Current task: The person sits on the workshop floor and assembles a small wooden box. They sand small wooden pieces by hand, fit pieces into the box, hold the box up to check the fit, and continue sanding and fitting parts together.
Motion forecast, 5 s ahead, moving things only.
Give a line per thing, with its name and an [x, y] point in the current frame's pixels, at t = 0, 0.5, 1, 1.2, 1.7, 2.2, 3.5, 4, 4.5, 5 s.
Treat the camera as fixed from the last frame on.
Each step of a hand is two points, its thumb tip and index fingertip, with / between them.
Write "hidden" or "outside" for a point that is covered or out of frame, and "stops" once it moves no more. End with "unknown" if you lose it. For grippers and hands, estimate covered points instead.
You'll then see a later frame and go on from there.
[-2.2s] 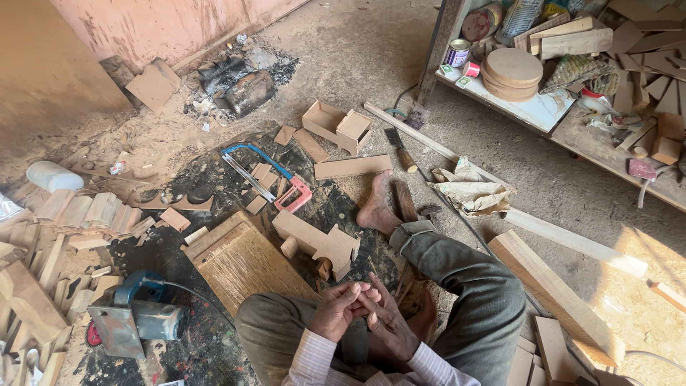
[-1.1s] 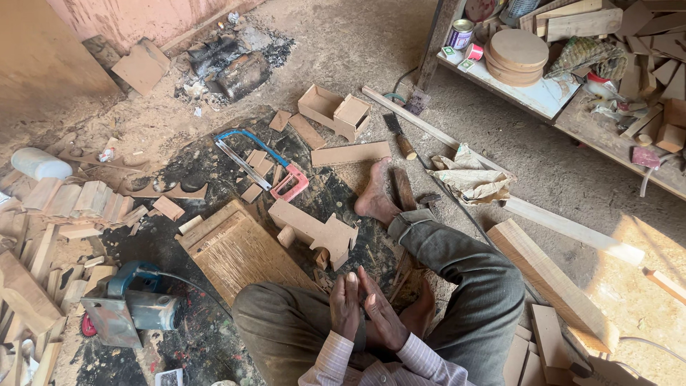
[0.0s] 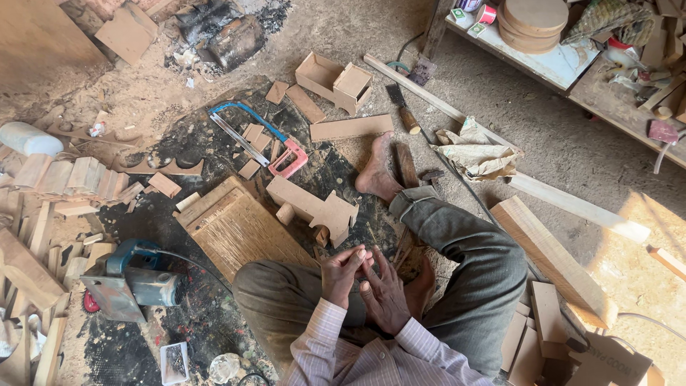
left hand: [360, 251]/[363, 245] [362, 255]/[359, 270] [368, 290]/[370, 303] [367, 286]/[366, 307] [356, 282]/[355, 294] [309, 304]/[314, 314] [186, 367]/[185, 364] [183, 373]/[180, 376] [180, 372]/[180, 368] [183, 367]/[176, 375]
right hand: [364, 283]/[365, 255] [362, 289]/[367, 257] [391, 296]/[390, 268] [395, 277]/[402, 255] [393, 268]/[405, 251] [394, 269]/[403, 252] [387, 278]/[395, 260] [384, 279]/[393, 262] [381, 281]/[389, 261] [377, 279]/[384, 259]

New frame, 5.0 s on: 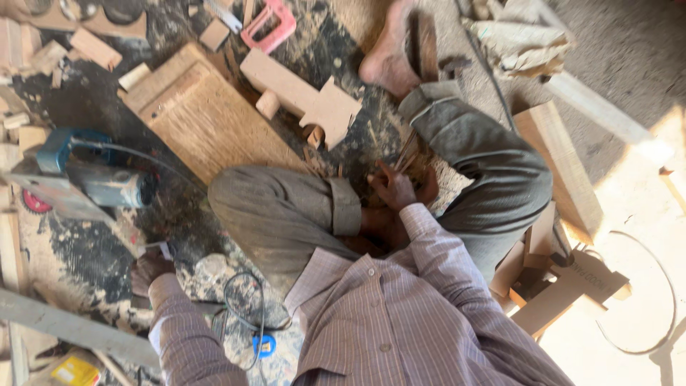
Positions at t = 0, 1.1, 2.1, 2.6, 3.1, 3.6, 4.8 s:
small hammer with wooden handle: [456, 69] [456, 69] [461, 68] [477, 31] [425, 147] [415, 153] [396, 119]
wooden toy truck body: [303, 100] [303, 100] [303, 100] [298, 76] stops
left hand: [160, 254]/[154, 260] [151, 233]/[148, 228] [287, 139]/[285, 132] [342, 86]/[343, 76] [345, 88]/[343, 79] [345, 89]/[343, 80] [354, 93]/[347, 82]
right hand: [368, 177]/[377, 155] [368, 164]/[377, 143] [447, 78]/[470, 73] [477, 36]/[482, 40] [434, 144]/[417, 147] [425, 152]/[411, 153] [393, 134]/[402, 103]

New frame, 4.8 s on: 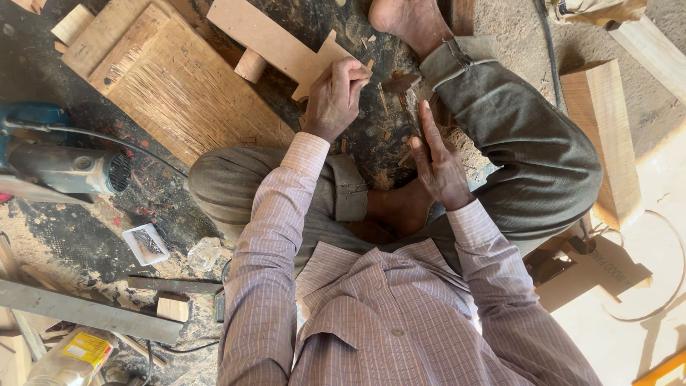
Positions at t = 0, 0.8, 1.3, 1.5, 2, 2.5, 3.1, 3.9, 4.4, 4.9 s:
small hammer with wooden handle: [419, 123] [409, 110] [403, 111] [400, 113] [403, 115] stops
left hand: [364, 77]/[357, 65] [364, 80]/[355, 66] [365, 79]/[356, 67] [364, 81]/[356, 68] [364, 81]/[356, 71] [360, 83]/[355, 68] [355, 86]/[357, 72] [353, 88]/[351, 62] stops
right hand: [413, 140]/[428, 102] [405, 126]/[414, 89] [404, 130]/[409, 93] [404, 129]/[411, 90] [405, 132]/[410, 94] [406, 129]/[412, 91] [405, 133]/[410, 96] [407, 136]/[415, 101] [402, 134]/[406, 98] [402, 134]/[409, 98]

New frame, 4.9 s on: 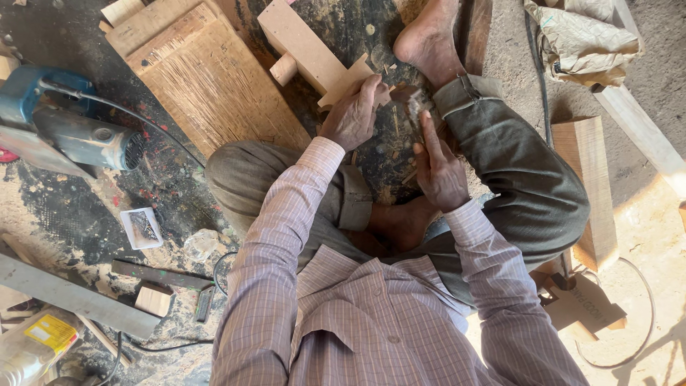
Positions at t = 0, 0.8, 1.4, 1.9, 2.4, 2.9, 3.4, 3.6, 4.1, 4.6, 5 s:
small hammer with wooden handle: [422, 131] [411, 133] [439, 135] [436, 151] [441, 161] [435, 160] [429, 166] [430, 165] [426, 169] [422, 174] [425, 164]
wooden toy truck body: [324, 65] [320, 63] [324, 66] [327, 71] [325, 75] [332, 82] stops
left hand: [372, 108]/[375, 74] [371, 107]/[375, 74] [387, 108]/[380, 82] [388, 107]/[385, 82] [387, 125]/[384, 92] [144, 221]/[142, 217] [146, 233]/[140, 222] [146, 235]/[140, 226] [150, 232]/[140, 226] [135, 234]/[137, 227] [241, 153]/[245, 150]
right hand: [417, 147]/[429, 114] [412, 149]/[418, 117] [430, 148]/[449, 116] [428, 163]/[448, 131] [431, 169]/[453, 144] [433, 161]/[427, 166] [427, 166]/[424, 172] [428, 167]/[425, 171] [423, 172]/[424, 180] [419, 177]/[415, 174] [421, 170]/[415, 167]

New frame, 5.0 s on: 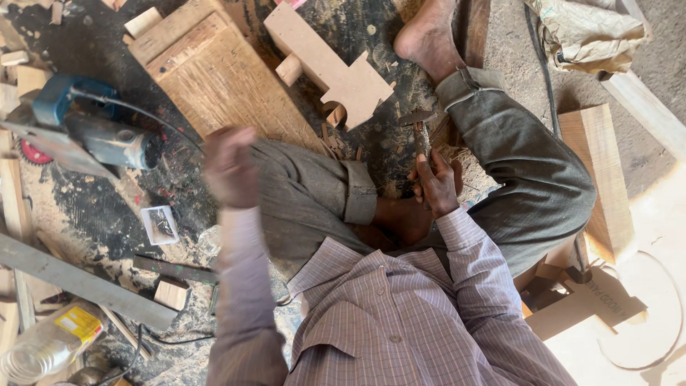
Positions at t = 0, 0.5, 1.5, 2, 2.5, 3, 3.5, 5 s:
small hammer with wooden handle: [424, 151] [431, 132] [430, 128] [434, 109] [421, 100] [418, 105] [417, 104] [420, 110]
wooden toy truck body: [330, 70] [327, 53] [325, 52] [326, 54] stops
left hand: [246, 142]/[249, 138] [379, 71]/[381, 52] [378, 73]/[376, 57] [385, 79]/[377, 65] [384, 82]/[376, 67] [385, 84]/[378, 69] [385, 83]/[378, 69] [378, 92]/[379, 74]
right hand: [420, 156]/[416, 155] [429, 138]/[424, 135] [428, 137]/[425, 124] [424, 126]/[442, 92] [418, 120]/[426, 87] [417, 124]/[422, 90] [417, 122]/[423, 88] [420, 128]/[423, 96]

